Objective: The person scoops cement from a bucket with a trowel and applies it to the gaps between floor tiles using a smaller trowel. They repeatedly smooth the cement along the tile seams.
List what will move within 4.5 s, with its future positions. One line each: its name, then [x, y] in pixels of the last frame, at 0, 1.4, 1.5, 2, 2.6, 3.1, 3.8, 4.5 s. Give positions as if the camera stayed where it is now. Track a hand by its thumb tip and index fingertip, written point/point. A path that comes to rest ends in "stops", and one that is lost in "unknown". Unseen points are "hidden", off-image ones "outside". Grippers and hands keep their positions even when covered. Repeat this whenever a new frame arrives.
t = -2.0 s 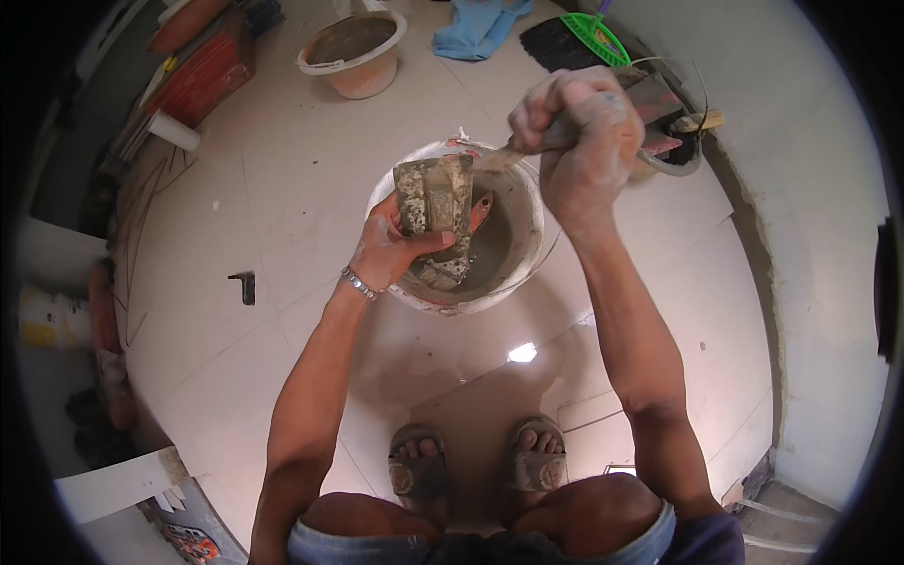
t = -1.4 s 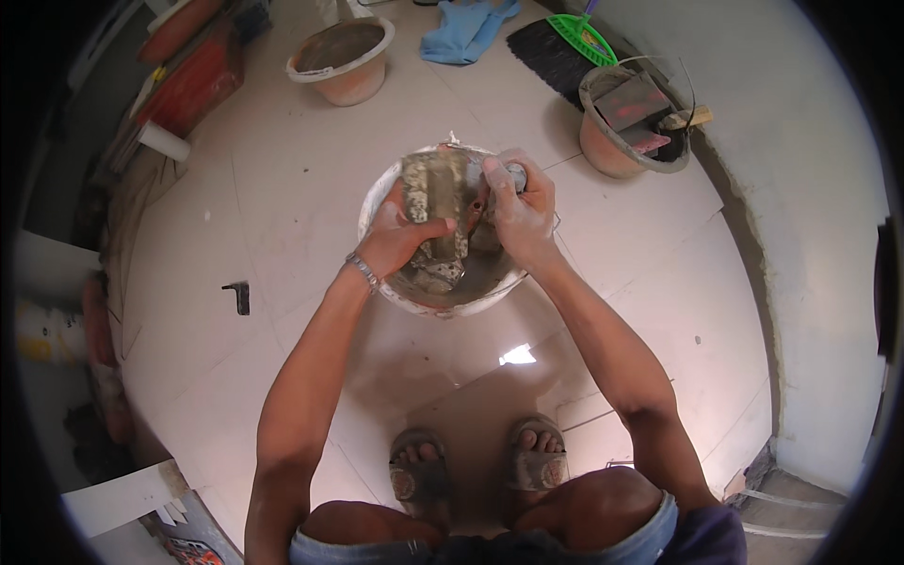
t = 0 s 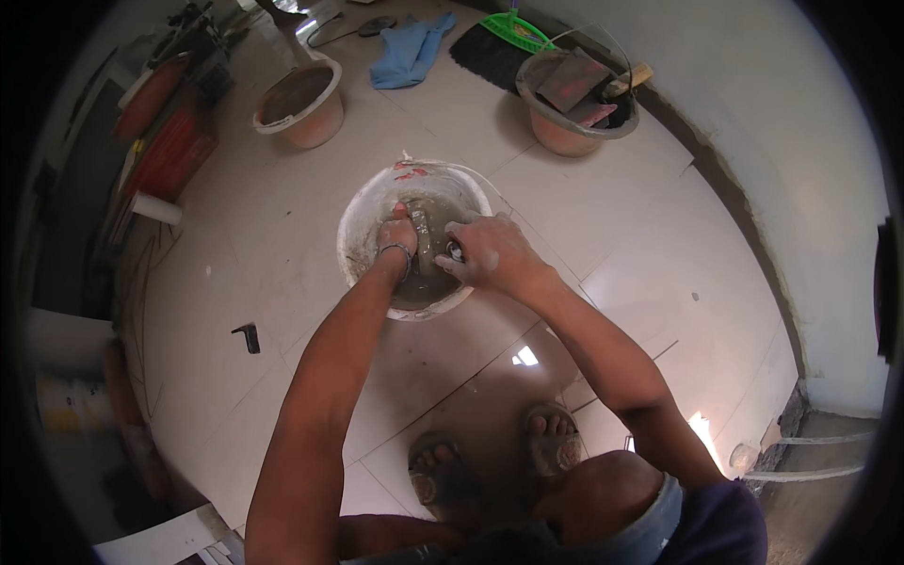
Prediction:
rectangular grout float: [421, 237] [433, 235] [426, 233] [440, 245] [402, 211] [365, 214] [406, 269] [318, 246]
small gray-handled putty knife: [453, 251] [453, 188] stops
left hand: [401, 200]/[397, 227] [442, 253]/[407, 238] [440, 254]/[413, 259] [445, 246]/[420, 257] [387, 212]/[390, 190] [314, 200]/[343, 181] [383, 264]/[404, 242] [302, 273]/[307, 244]
right hand: [443, 261]/[457, 244] [615, 106]/[620, 94] [614, 60]/[626, 37] [593, 58]/[595, 47] [585, 123]/[587, 120] [545, 184]/[550, 182] [462, 279]/[460, 266] [621, 171]/[599, 174]

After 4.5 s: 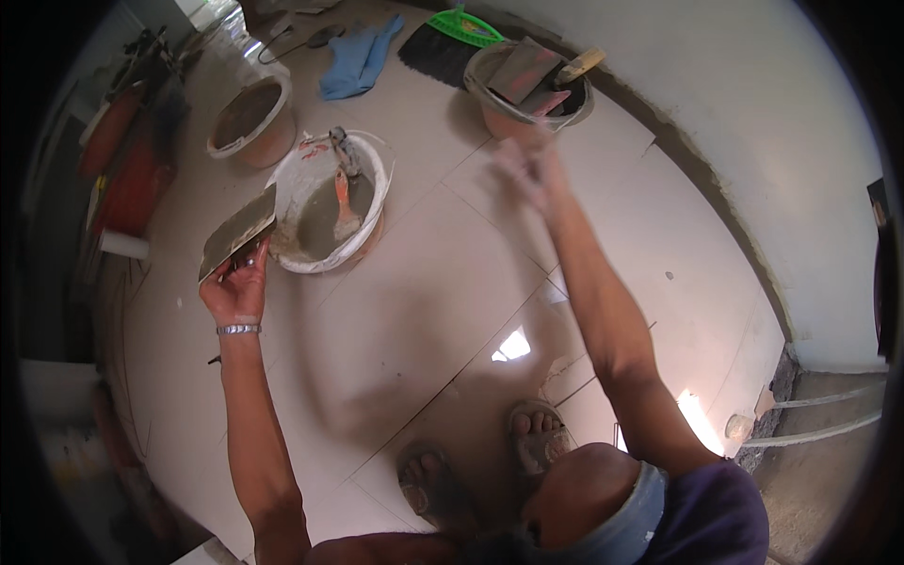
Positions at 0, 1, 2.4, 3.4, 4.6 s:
rectangular grout float: [239, 232] [289, 190] [295, 194] [278, 218] [290, 211]
cement bucket with wire handle: [527, 93] [509, 197] stops
cement-covered red rectangular scraper: [521, 71] [521, 71] [569, 167] [330, 174] [330, 174]
wide red plastic spreader: [545, 102] [545, 102] [545, 102] [545, 102] [584, 179]
left hand: [224, 258]/[230, 231] [268, 191]/[259, 190] [277, 203]/[272, 200] [256, 243]/[259, 227] [266, 232]/[273, 215]
right hand: [542, 122]/[526, 135] [605, 206]/[600, 212] [593, 167]/[609, 160] [498, 116]/[485, 105] [587, 161]/[587, 152]

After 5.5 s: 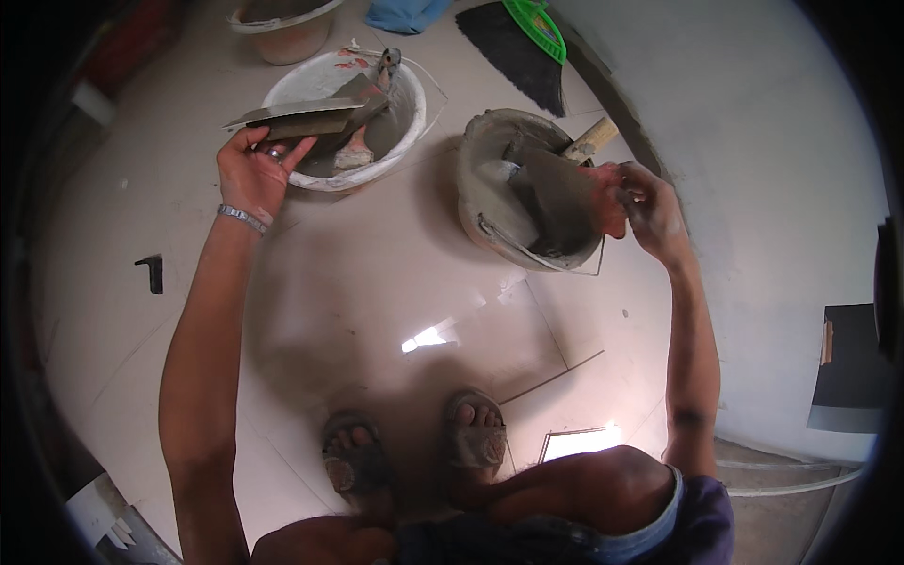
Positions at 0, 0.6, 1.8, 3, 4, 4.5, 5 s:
rectangular grout float: [297, 119] [284, 114] [317, 100] [322, 102] [327, 80] [319, 81] [316, 108]
wide red plastic spreader: [579, 201] [402, 84] [381, 118] stops
wooden-handled trowel: [586, 144] [586, 144] [601, 166] [586, 145] [605, 144] [600, 167] [573, 171]
left hand: [261, 128]/[272, 120] [247, 126]/[260, 115] [286, 92]/[287, 95] [291, 91]/[290, 91] [295, 67]/[293, 60] [316, 56]/[285, 47] [302, 78]/[259, 79]
right hand: [622, 183]/[618, 175] [449, 69]/[450, 72] [615, 179]/[621, 166] [647, 148]/[639, 131] [679, 146]/[667, 132] [630, 212]/[644, 195] [585, 193]/[597, 204]

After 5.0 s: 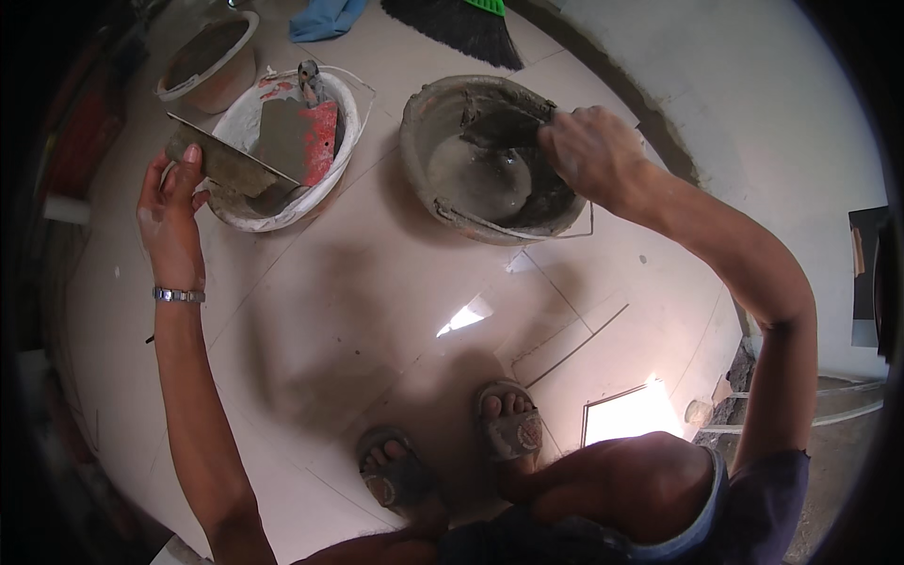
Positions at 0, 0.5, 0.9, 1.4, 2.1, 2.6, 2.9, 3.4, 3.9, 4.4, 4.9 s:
rectangular grout float: [233, 160] [251, 180] [437, 276] [424, 280] [428, 286] [423, 285] [424, 287] [419, 283] [409, 278] [406, 137] [503, 108]
wooden-handled trowel: [516, 130] [508, 126] [518, 134] [545, 117] [507, 142] [521, 149] [522, 164] [493, 166] [482, 166] [566, 123] [596, 138]
left hand: [199, 145]/[175, 153] [228, 163]/[219, 134] [434, 266]/[432, 220] [422, 265]/[401, 205] [419, 263]/[417, 230] [415, 261]/[420, 237] [414, 261]/[419, 230] [409, 262]/[411, 223] [406, 237]/[402, 201] [355, 126]/[381, 108] [452, 95]/[483, 87]
right hand: [553, 145]/[572, 154] [548, 123]/[546, 121] [562, 155]/[564, 149] [609, 156]/[610, 144] [556, 152]/[566, 146] [562, 157]/[576, 141] [563, 152]/[580, 150] [539, 157]/[552, 151] [542, 171]/[554, 163] [622, 167]/[615, 183] [574, 224]/[596, 202]

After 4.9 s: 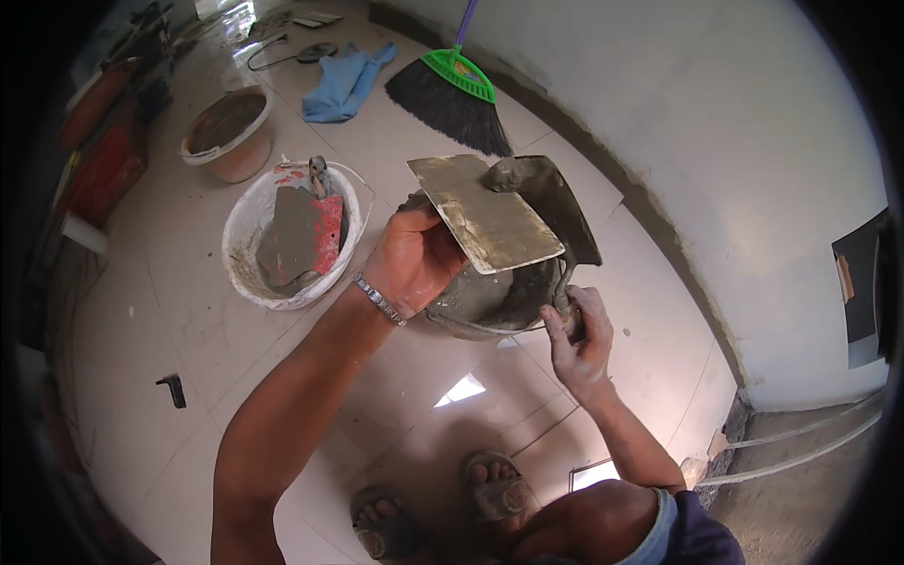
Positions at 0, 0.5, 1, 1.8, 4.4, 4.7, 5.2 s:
rectangular grout float: [483, 213] [463, 227] [431, 264] [388, 290] [646, 294] [603, 288] [586, 273]
wooden-handled trowel: [562, 237] [554, 246] [550, 272] [545, 233] stops
left hand: [439, 203]/[467, 193] [424, 209]/[457, 198] [384, 248]/[414, 213] [333, 280]/[368, 243] [572, 326]/[565, 314] [468, 314]/[458, 320] [445, 281]/[435, 283]
right hand: [546, 313]/[565, 292] [553, 310]/[571, 286] [558, 252]/[568, 241] [548, 436]/[552, 426] [656, 300]/[646, 285] [612, 294]/[602, 280] [598, 273]/[586, 268]

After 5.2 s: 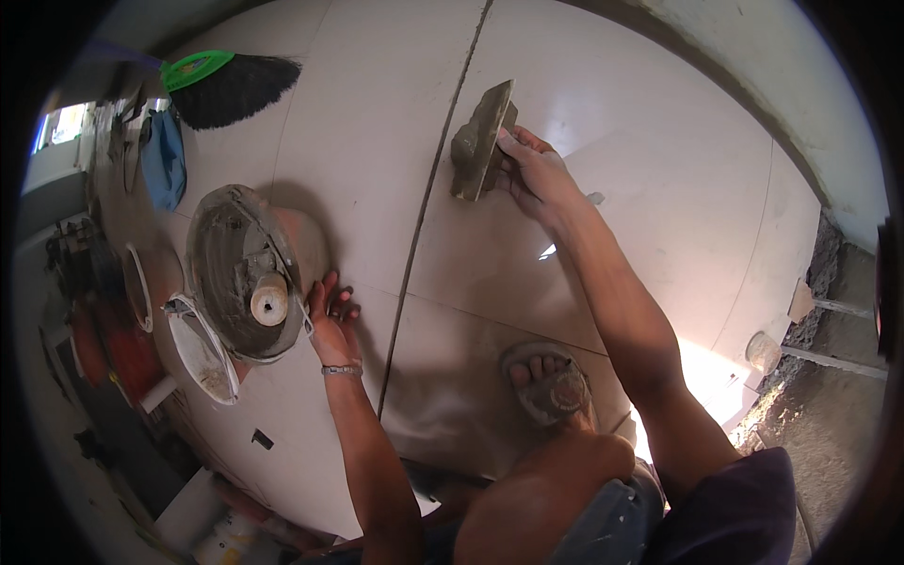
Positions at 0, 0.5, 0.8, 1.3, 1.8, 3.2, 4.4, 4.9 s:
rectangular grout float: [484, 140] [472, 134] [469, 140] [450, 254] [502, 201] [413, 292] [497, 99] [473, 218]
left hand: [315, 283]/[321, 277] [319, 272]/[320, 266] [313, 271]/[323, 263] [322, 291]/[326, 283] [331, 294]/[332, 284] [278, 439]/[270, 421] [287, 446]/[285, 427] [283, 452]/[283, 432]
right hand: [501, 132]/[487, 127] [473, 116]/[481, 120] [466, 124]/[474, 125] [466, 245]/[468, 240] [515, 221]/[493, 209] [412, 289]/[432, 268] [503, 74]/[488, 79] [477, 195]/[464, 193]

